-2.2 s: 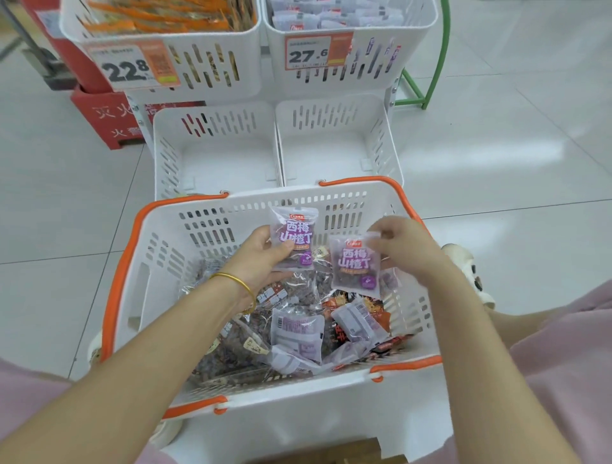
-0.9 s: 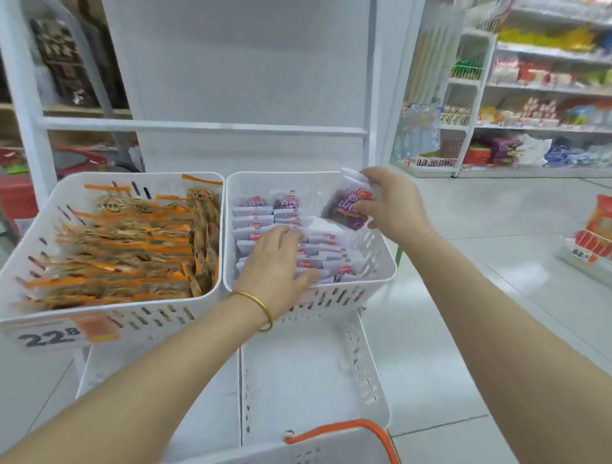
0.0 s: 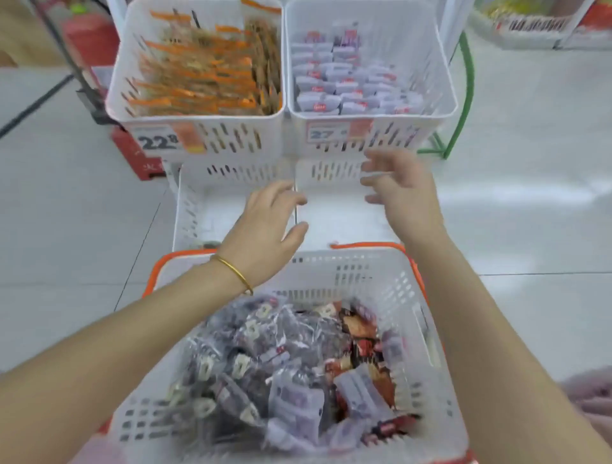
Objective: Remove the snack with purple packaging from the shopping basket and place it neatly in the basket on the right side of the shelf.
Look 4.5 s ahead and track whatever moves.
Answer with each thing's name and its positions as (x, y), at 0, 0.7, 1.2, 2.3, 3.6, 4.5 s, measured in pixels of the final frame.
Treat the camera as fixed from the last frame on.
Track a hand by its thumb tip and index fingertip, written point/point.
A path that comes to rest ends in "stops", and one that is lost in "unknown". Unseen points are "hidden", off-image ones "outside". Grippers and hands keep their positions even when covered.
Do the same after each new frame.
purple snack packet: (296, 404) (284, 402) (299, 373) (311, 235) (313, 236) (342, 125)
purple snack packet: (290, 437) (275, 433) (292, 394) (256, 208) (274, 228) (321, 116)
left hand: (303, 218)/(302, 197) (256, 375)/(266, 352) (272, 388)/(276, 357) (264, 226)/(261, 213) (255, 186)/(290, 214) (340, 155)/(319, 84)
right hand: (376, 181)/(365, 152) outside/(276, 428) (298, 396)/(301, 384) (304, 233)/(307, 239) (293, 191)/(294, 198) (337, 136)/(329, 105)

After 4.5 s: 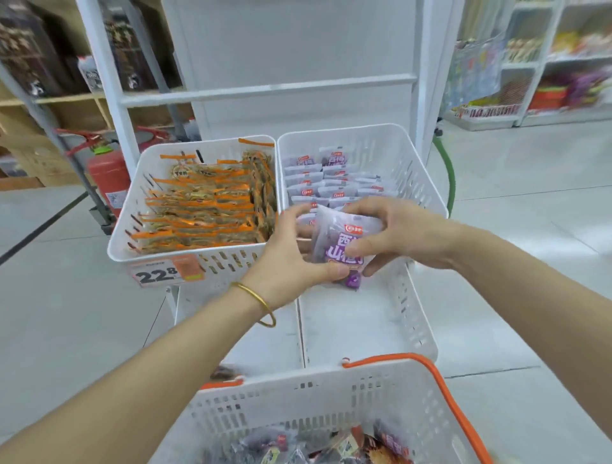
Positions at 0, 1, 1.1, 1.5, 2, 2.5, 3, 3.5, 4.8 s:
purple snack packet: (346, 244) (368, 154) (372, 153) (377, 151) stops
purple snack packet: (325, 237) (364, 150) (370, 145) (375, 142) stops
left hand: (347, 271)/(319, 205) (354, 168)/(342, 155) (354, 169)/(348, 145) (364, 165)/(366, 138) (362, 165)/(364, 138) (367, 164)/(364, 142) (362, 164)/(359, 144) (360, 311)/(349, 276) outside/(351, 441)
right hand: (342, 254)/(331, 223) (373, 160)/(365, 138) (375, 159)/(375, 129) (391, 174)/(393, 164) (384, 177)/(380, 167) (397, 164)/(389, 160) (373, 170)/(385, 143) (403, 265)/(405, 221) (392, 428)/(375, 429)

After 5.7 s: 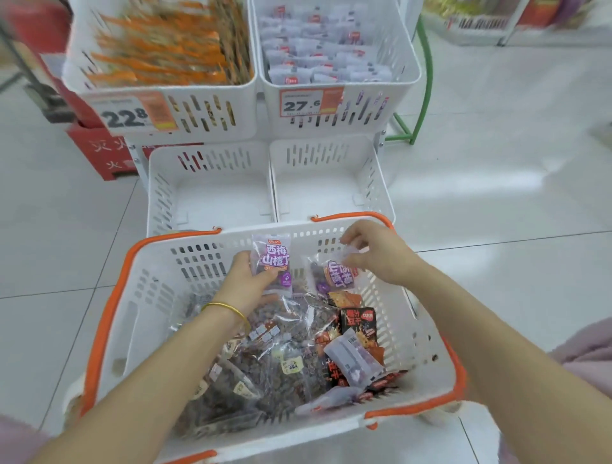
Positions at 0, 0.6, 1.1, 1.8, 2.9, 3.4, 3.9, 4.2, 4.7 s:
purple snack packet: (274, 261) (274, 234) (324, 126) (405, 27) (404, 5) (383, 41) hidden hidden hidden
purple snack packet: (333, 274) (296, 237) (351, 99) outside outside (393, 17) (389, 26) hidden hidden
left hand: (276, 269)/(269, 256) (304, 247)/(294, 229) (345, 139)/(326, 125) (383, 59)/(365, 89) (404, 71)/(411, 74) (375, 60)/(376, 38) (373, 59)/(370, 33) (378, 37)/(371, 20) (298, 302)/(303, 275)
right hand: (342, 260)/(342, 242) (294, 213)/(290, 188) (338, 127)/(335, 107) (412, 0)/outside outside (392, 38)/(395, 28) (380, 47)/(380, 38) (397, 24)/(393, 13) (354, 295)/(350, 279)

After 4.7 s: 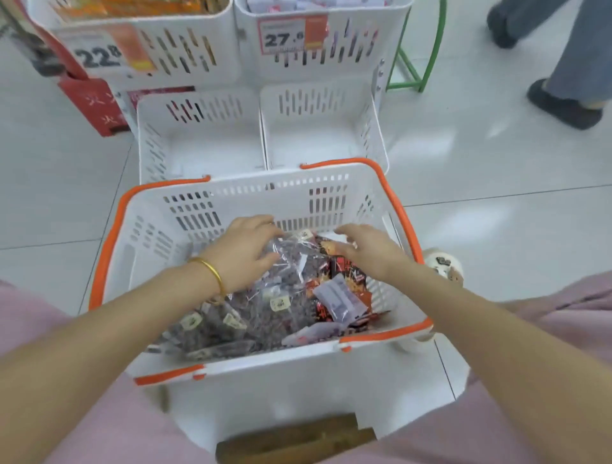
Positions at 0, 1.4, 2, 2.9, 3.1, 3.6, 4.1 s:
purple snack packet: (339, 298) (348, 274) (334, 244) (333, 134) (368, 23) outside outside
purple snack packet: (314, 333) (322, 317) (288, 245) (293, 128) (329, 6) outside outside
left hand: (279, 246)/(285, 222) (321, 309)/(310, 310) (282, 213)/(283, 216) (315, 170)/(305, 110) (347, 70)/outside outside outside
right hand: (336, 243)/(335, 228) (342, 249)/(337, 268) (324, 243)/(345, 238) (320, 149)/(305, 114) (338, 51)/(337, 6) outside outside

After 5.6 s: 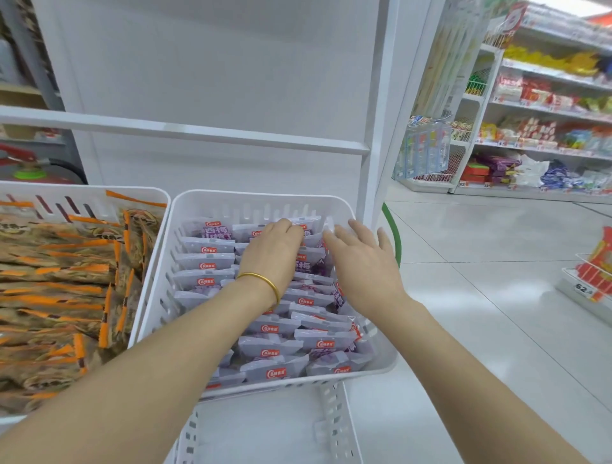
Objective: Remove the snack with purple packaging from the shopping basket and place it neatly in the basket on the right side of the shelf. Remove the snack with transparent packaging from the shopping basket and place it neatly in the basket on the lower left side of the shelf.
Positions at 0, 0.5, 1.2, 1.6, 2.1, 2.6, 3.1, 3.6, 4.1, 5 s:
left hand: (283, 245)/(298, 235) (280, 242)/(292, 233) (298, 253)/(301, 224) outside unknown
right hand: (346, 258)/(327, 222) (323, 254)/(319, 227) (314, 247)/(321, 236) outside/(339, 434) outside unknown

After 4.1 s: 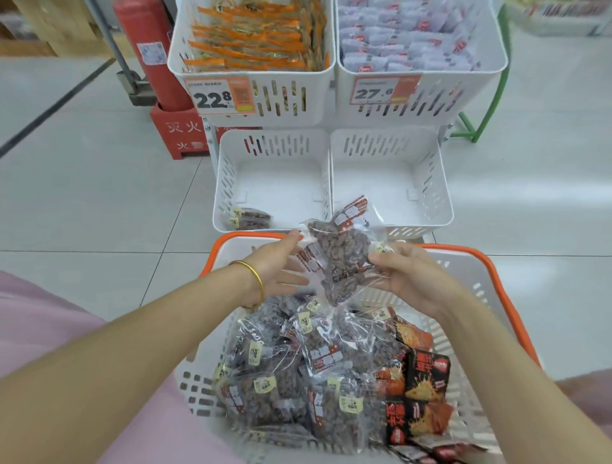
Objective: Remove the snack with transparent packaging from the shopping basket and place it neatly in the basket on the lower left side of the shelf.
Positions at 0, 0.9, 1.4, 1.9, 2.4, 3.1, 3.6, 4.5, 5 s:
clear packet of dark snacks: (328, 265) (265, 239) (286, 255) (265, 206) (249, 193) (247, 209) stops
clear packet of dark snacks: (348, 241) (335, 228) (303, 262) (275, 211) (249, 186) (245, 199) stops
clear packet of dark snacks: hidden hidden hidden hidden hidden hidden (256, 295) (277, 286) (264, 271)
clear packet of dark snacks: (322, 342) (322, 342) (322, 342) (322, 342) (322, 342) (322, 342) (322, 342) (328, 325) (343, 292)
left hand: (301, 231)/(306, 249) (244, 236)/(247, 235) (263, 235)/(272, 239) (262, 208)/(247, 192) (221, 212)/(204, 196) (228, 212)/(213, 195) (222, 208)/(211, 192) (270, 274)/(260, 259) (259, 264)/(233, 255)
right hand: (366, 260)/(367, 257) (348, 227)/(349, 227) (315, 236)/(319, 242) (282, 196)/(281, 190) (255, 189)/(249, 175) (244, 204)/(252, 190) (311, 289)/(312, 274) (345, 315)/(350, 291) (351, 286)/(359, 287)

